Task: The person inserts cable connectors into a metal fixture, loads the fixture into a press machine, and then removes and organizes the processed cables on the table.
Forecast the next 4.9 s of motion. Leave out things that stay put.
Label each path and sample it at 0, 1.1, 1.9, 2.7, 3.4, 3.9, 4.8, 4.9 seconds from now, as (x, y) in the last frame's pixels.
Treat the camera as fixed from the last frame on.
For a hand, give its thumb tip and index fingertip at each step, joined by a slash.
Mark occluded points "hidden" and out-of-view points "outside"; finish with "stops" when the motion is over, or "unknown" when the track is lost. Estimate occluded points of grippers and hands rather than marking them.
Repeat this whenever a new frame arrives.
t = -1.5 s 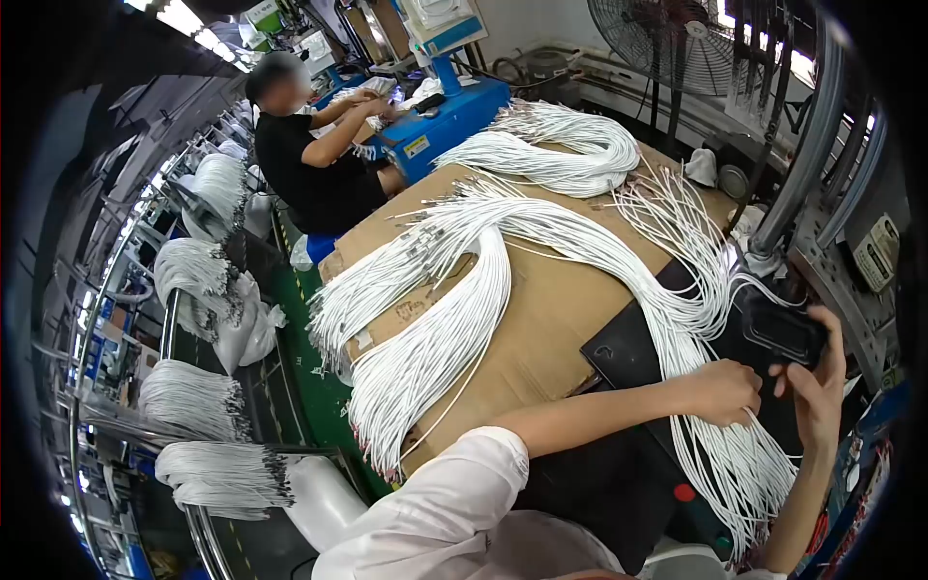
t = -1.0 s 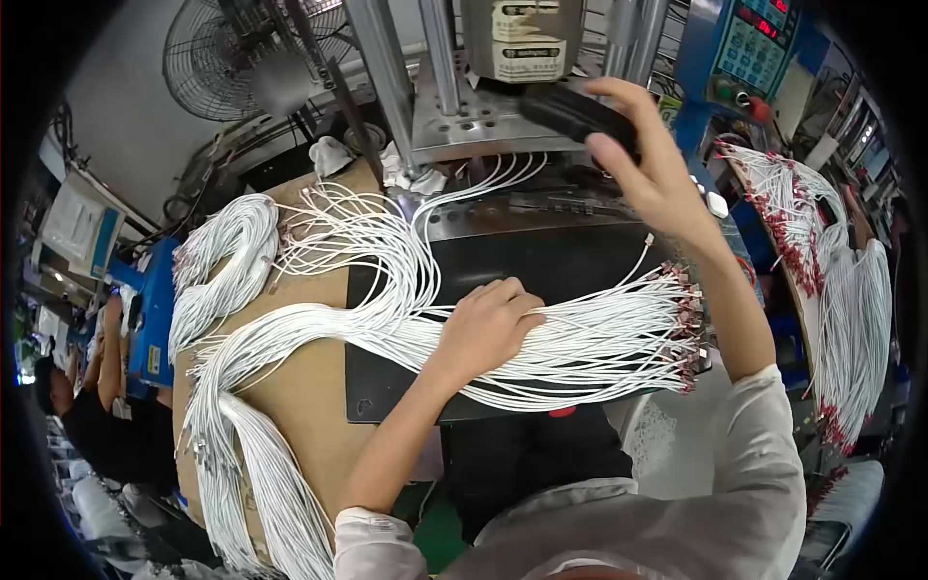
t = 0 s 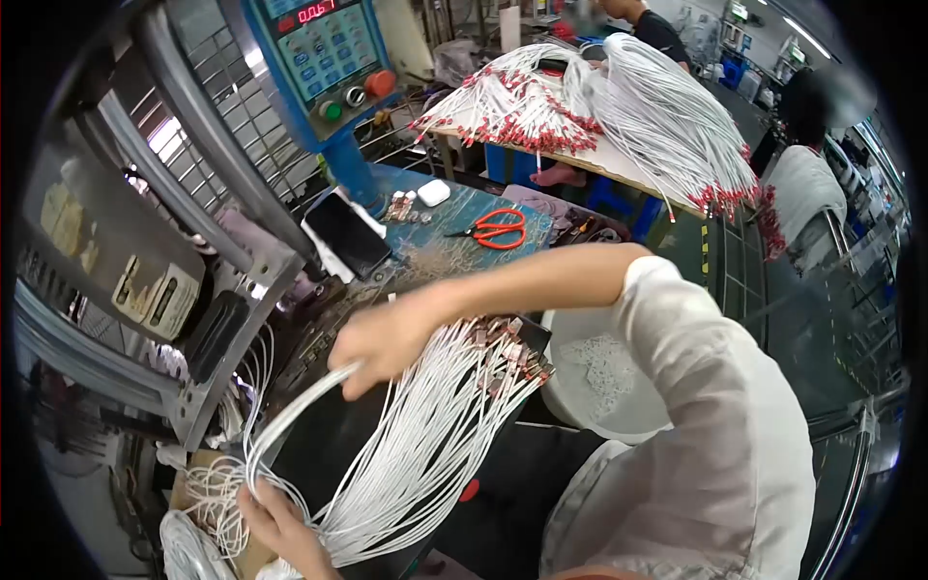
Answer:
metal fixture bar: (312, 342) (314, 381) (316, 393) (322, 394) (337, 410) (341, 391) stops
bunch of four white cables: (257, 384) (257, 384) (257, 384) (257, 384) (257, 384) (261, 407) (211, 499) (211, 499)
bunch of four white cables: (302, 402) (390, 458) (393, 460) (400, 455) (405, 454) (397, 426) stops
translucent plastic sprue: hidden hidden hidden hidden hidden hidden (297, 374) (378, 365)
left hand: (269, 481)/(275, 476) (352, 421)/(354, 413) (353, 416)/(360, 412) (345, 420)/(351, 415) (354, 426)/(361, 423) (279, 376)/(266, 359) (288, 493)/(263, 484) (330, 505)/(308, 494)
right hand: (363, 401)/(370, 384) (322, 383)/(334, 391) (328, 394)/(333, 396) (350, 408)/(340, 398) (363, 408)/(349, 398) (274, 289)/(276, 288) (316, 358)/(313, 349) (359, 347)/(358, 340)

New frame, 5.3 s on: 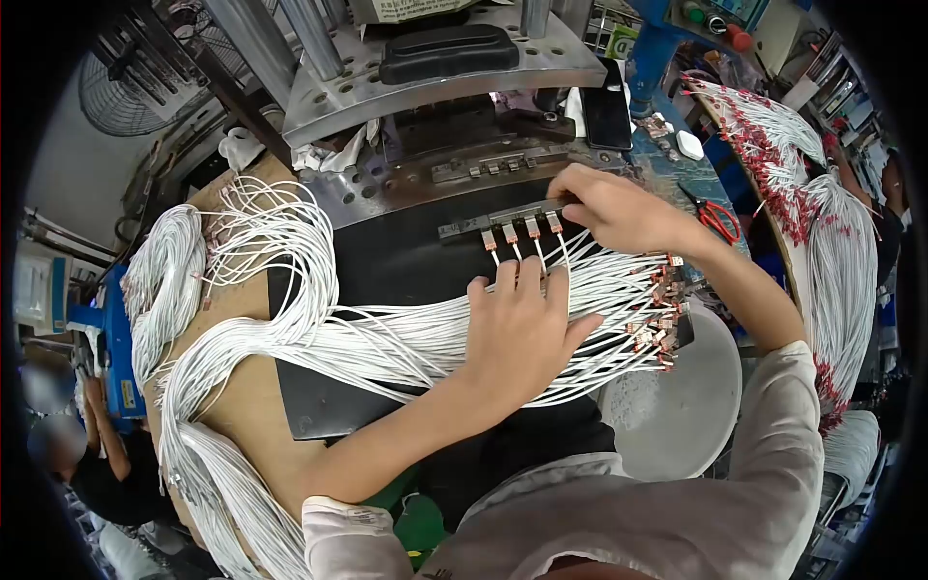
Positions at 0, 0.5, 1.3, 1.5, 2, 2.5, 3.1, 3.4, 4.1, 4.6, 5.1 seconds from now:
bunch of four white cables: (528, 275) (458, 191) (370, 200) stops
bunch of four white cables: hidden hidden hidden hidden hidden hidden (486, 311) (439, 243) (535, 243) (541, 272) (492, 356)
left hand: (589, 321)/(555, 276) (487, 157)/(467, 164) (447, 482)/(478, 418) (407, 446)/(431, 434) (410, 421)/(414, 421) (485, 412)/(490, 381) (464, 363)/(455, 333) (397, 292)/(392, 276) (453, 290)/(432, 283) (637, 245)/(644, 254) (499, 271)/(505, 256)
right hand: (564, 214)/(553, 199) (495, 80)/(493, 64) (626, 448)/(569, 425) (597, 417)/(575, 402) (619, 363)/(582, 348) (555, 519)/(520, 512) (500, 258)/(503, 251) (513, 286)/(494, 264) (677, 230)/(674, 226) (623, 175)/(590, 178) (438, 274)/(430, 246)

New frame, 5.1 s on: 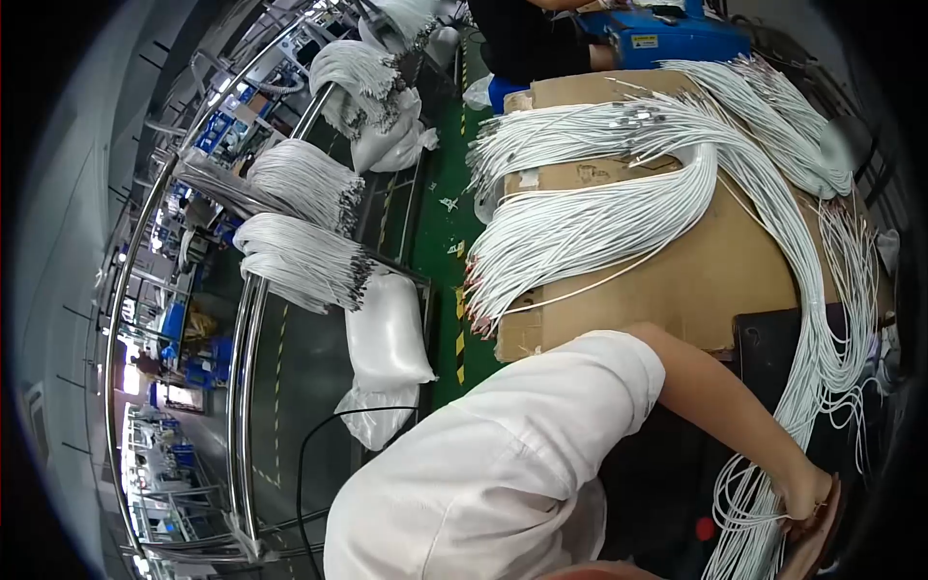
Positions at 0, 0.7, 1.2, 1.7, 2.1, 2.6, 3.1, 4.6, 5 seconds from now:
metal fixture bar: hidden hidden hidden (838, 507) (824, 535) (834, 533) (832, 533) hidden (821, 544)
bunch of four white cables: (747, 515) (748, 539) (752, 534) (763, 529) (762, 536) (762, 537) (765, 537) (777, 546) (763, 546)
left hand: (797, 528)/(800, 529) (789, 563)/(781, 562) (796, 546)/(787, 551) (808, 542)/(807, 538) (806, 541)/(805, 537) (801, 547)/(801, 542) (809, 541)/(806, 538) unknown
right hand: (830, 508)/(832, 483) (788, 550)/(818, 532) (811, 539)/(819, 521) unknown

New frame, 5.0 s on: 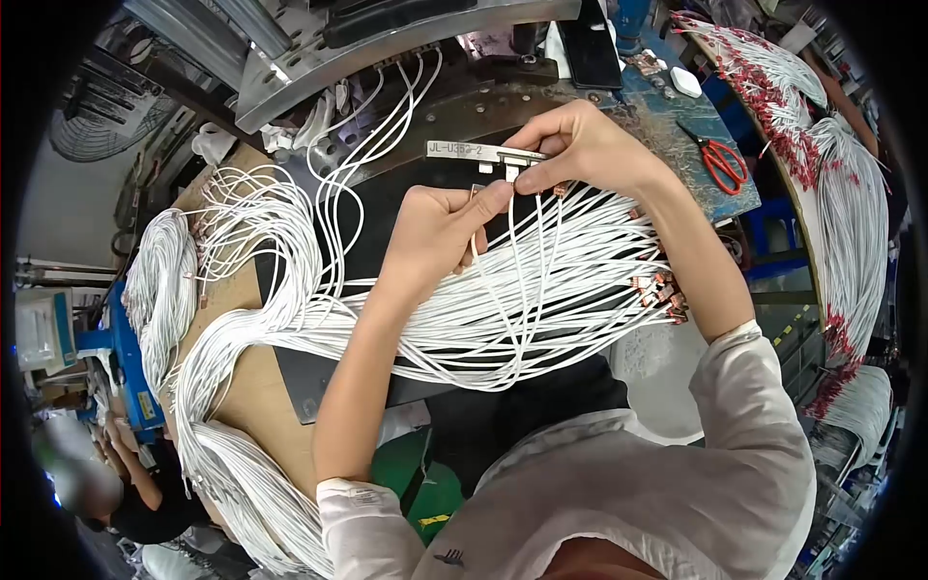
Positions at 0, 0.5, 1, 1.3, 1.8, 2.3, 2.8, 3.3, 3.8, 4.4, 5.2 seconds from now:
metal fixture bar: hidden hidden hidden hidden hidden (494, 166) (452, 65) hidden hidden hidden hidden
bunch of four white cables: (355, 157) (355, 157) (355, 157) (375, 147) (225, 210) (262, 209) (262, 209) hidden hidden hidden hidden
bunch of four white cables: (522, 275) (524, 276) (536, 242) (536, 242) (536, 242) (531, 225) (485, 147) (457, 141) (483, 138) (486, 148) (375, 177)
left hand: (504, 190)/(491, 229) (503, 177)/(500, 237) (442, 140)/(431, 131) (421, 107)/(425, 78) (186, 256)/(186, 241) (579, 282)/(556, 235) (542, 162)/(510, 157) (447, 94)/(433, 101) (432, 74)/(385, 62) (458, 68)/(394, 57) (453, 135)/(394, 99)
right hand: (526, 185)/(508, 159) (517, 197)/(497, 167) (488, 136)/(468, 116) (453, 31)/(451, 20) (526, 99)/(529, 83) (572, 148)/(564, 126) (486, 64)/(474, 59) (486, 32)/(477, 19) (497, 24)/(494, 15) (494, 28)/(492, 17) (490, 107)/(475, 85)

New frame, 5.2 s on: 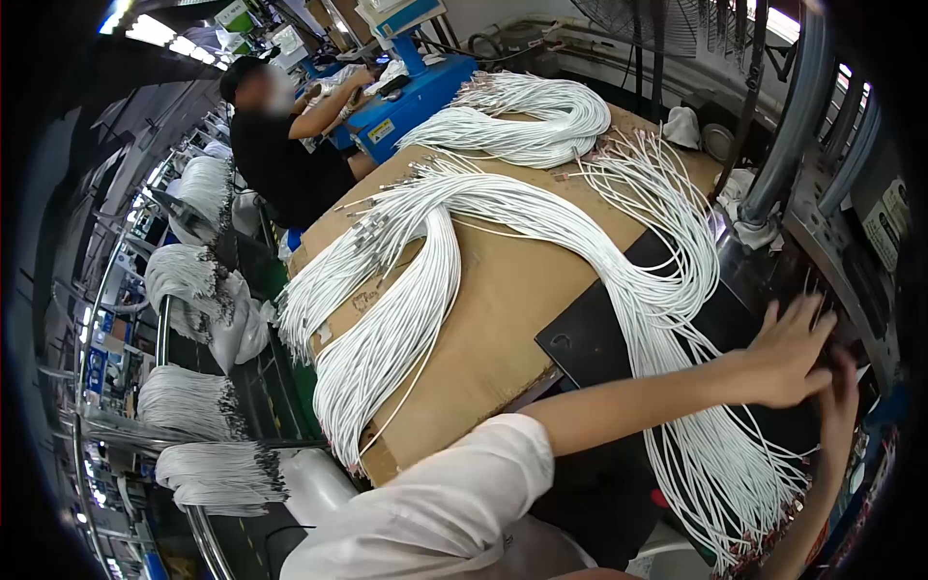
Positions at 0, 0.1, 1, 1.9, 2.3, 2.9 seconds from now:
bunch of four white cables: hidden hidden hidden (744, 394) (741, 433) (784, 409)
left hand: (825, 385)/(823, 323) (688, 494)/(721, 473) (595, 411)/(581, 389) (743, 358)/(753, 333) (718, 422)/(721, 402) (755, 387)/(757, 375)
right hand: (824, 379)/(828, 355) (721, 544)/(718, 500) (667, 532)/(699, 522) (775, 417)/(779, 419) (775, 414)/(780, 418) (798, 473)/(806, 455)

